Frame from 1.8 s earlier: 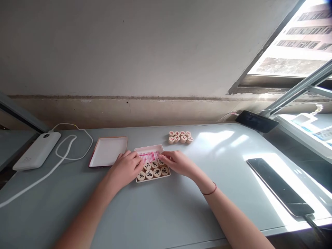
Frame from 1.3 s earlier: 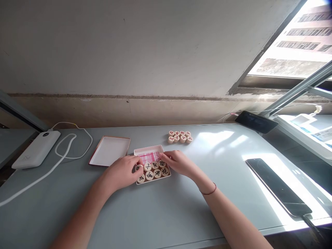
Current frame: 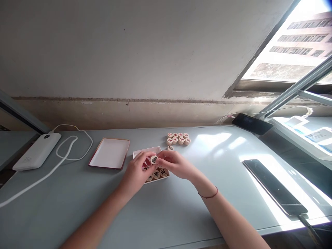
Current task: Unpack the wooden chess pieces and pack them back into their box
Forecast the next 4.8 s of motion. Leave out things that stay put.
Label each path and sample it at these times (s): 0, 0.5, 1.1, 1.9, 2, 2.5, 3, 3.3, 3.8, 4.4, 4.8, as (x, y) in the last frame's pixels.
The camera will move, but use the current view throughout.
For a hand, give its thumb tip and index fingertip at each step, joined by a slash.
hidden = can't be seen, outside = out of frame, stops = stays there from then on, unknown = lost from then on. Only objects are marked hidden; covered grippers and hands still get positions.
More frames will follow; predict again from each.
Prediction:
folded red-lined chessboard sheet: (147, 163) (147, 163) (147, 163) (151, 159) (150, 159) (153, 159) stops
round wooden chess piece: (154, 160) (171, 147) stops
round wooden chess piece: (147, 167) (147, 167) (147, 167) (146, 167) (146, 168) (145, 160) (176, 145) (176, 147) hidden hidden hidden
round wooden chess piece: hidden hidden hidden hidden hidden hidden (148, 153) (149, 156) (176, 146) stops
left hand: (156, 163)/(156, 156) (153, 161)/(157, 156) (148, 159)/(151, 158) (144, 168)/(147, 172) (143, 168)/(144, 172) (147, 163)/(146, 165) (151, 156)/(149, 153) (153, 159)/(151, 153) (157, 163)/(159, 159) (155, 160)/(158, 161) (153, 163)/(154, 167)
right hand: (158, 157)/(159, 165) (172, 146)/(178, 154) (171, 151)/(175, 154) (157, 158)/(169, 166) (157, 158)/(169, 166) (157, 157)/(158, 158) (174, 144)/(183, 152) (174, 147)/(184, 156) (176, 145)/(179, 153) (176, 150)/(185, 153) (163, 155)/(164, 160)

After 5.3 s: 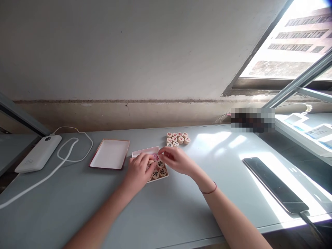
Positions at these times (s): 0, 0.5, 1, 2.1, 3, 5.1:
round wooden chess piece: (151, 163) (182, 140) hidden hidden hidden hidden
round wooden chess piece: hidden hidden (156, 162) (181, 146) stops
left hand: (154, 162)/(155, 163) (153, 157)/(154, 157) (160, 165)/(159, 157) (156, 164)/(158, 155) (155, 163)/(158, 157) (153, 159)/(151, 151)
right hand: (160, 157)/(158, 160) (183, 142)/(181, 143) (168, 151)/(173, 158) (184, 144)/(186, 147) (181, 148)/(184, 150) unknown

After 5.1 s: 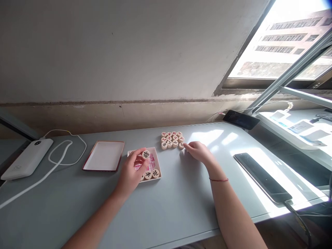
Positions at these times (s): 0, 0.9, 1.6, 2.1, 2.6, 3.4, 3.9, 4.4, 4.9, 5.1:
folded red-lined chessboard sheet: (150, 164) (150, 164) (150, 164) (150, 164) (150, 164) (150, 164) (143, 164) stops
round wooden chess piece: (146, 154) (181, 143) (182, 145) (181, 145) (181, 144) stops
round wooden chess piece: hidden hidden hidden hidden hidden hidden (133, 179) (138, 181) (147, 160) (161, 153)
left hand: (148, 159)/(146, 151) (150, 162)/(152, 156) (149, 161)/(152, 157) (148, 162)/(152, 157) (148, 162)/(152, 157) (147, 162)/(151, 159) (133, 166)/(136, 173) (138, 181)/(136, 183) (149, 160)/(147, 160) (145, 156)/(142, 153)

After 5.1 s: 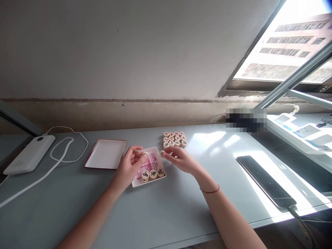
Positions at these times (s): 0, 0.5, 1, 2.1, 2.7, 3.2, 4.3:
round wooden chess piece: (145, 155) (151, 159) (168, 153) (167, 150) stops
round wooden chess piece: (145, 176) (145, 176) hidden (145, 176) (169, 151) hidden hidden
round wooden chess piece: hidden hidden hidden hidden (147, 164) (152, 168) (174, 150)
left hand: (148, 155)/(144, 152) (153, 163)/(152, 156) (152, 164)/(154, 157) (147, 182)/(145, 180) (155, 167)/(150, 165) (160, 173)/(155, 167) (132, 161)/(138, 159)
right hand: (162, 154)/(164, 159) (162, 152)/(169, 161) (170, 151)/(177, 158) (157, 182)/(159, 167) (169, 153)/(170, 158) (160, 160)/(164, 166) (173, 157)/(181, 158)

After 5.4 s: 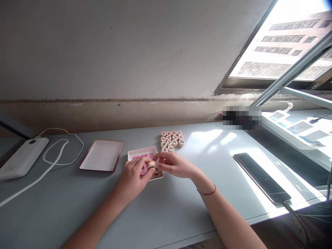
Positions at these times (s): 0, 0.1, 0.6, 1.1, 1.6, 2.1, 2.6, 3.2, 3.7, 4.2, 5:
round wooden chess piece: (151, 165) (152, 164) (177, 149) hidden hidden hidden hidden hidden hidden hidden hidden
round wooden chess piece: hidden hidden (145, 158) (153, 164) (176, 147) stops
round wooden chess piece: (158, 174) (158, 174) (158, 174) (158, 174) (158, 174) (152, 166) (157, 160) (182, 148) (182, 150) hidden hidden
round wooden chess piece: (157, 173) (157, 173) (157, 173) (157, 173) (157, 173) (157, 173) (157, 173) (156, 174) (158, 168) (182, 147) (182, 147)
left hand: (152, 168)/(151, 167) (153, 166)/(152, 165) (146, 161)/(148, 159) (155, 167)/(155, 161) (150, 165)/(152, 163) (151, 170)/(155, 164) (156, 168)/(158, 156) (158, 178)/(158, 174) (156, 167)/(157, 168) (134, 158)/(134, 158) (138, 164)/(136, 157)
right hand: (156, 165)/(155, 166) (155, 167)/(154, 167) (177, 149)/(181, 156) (159, 158)/(166, 165) (175, 147)/(187, 153) (178, 155)/(188, 156) (161, 158)/(165, 164) (183, 150)/(191, 156) (161, 167)/(161, 169) (183, 149)/(190, 155) (154, 159)/(153, 158)

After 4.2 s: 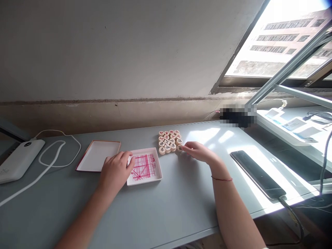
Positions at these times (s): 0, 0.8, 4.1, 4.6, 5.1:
white box tray: (144, 167) (144, 165) (142, 155) stops
folded red-lined chessboard sheet: (144, 167) (142, 167) (177, 165) stops
left hand: (132, 158)/(132, 159) (136, 164)/(134, 157) (190, 247)/(188, 220) (188, 246)/(198, 218) (169, 211)/(161, 211)
right hand: (180, 148)/(188, 154) (152, 159)/(151, 158) unknown

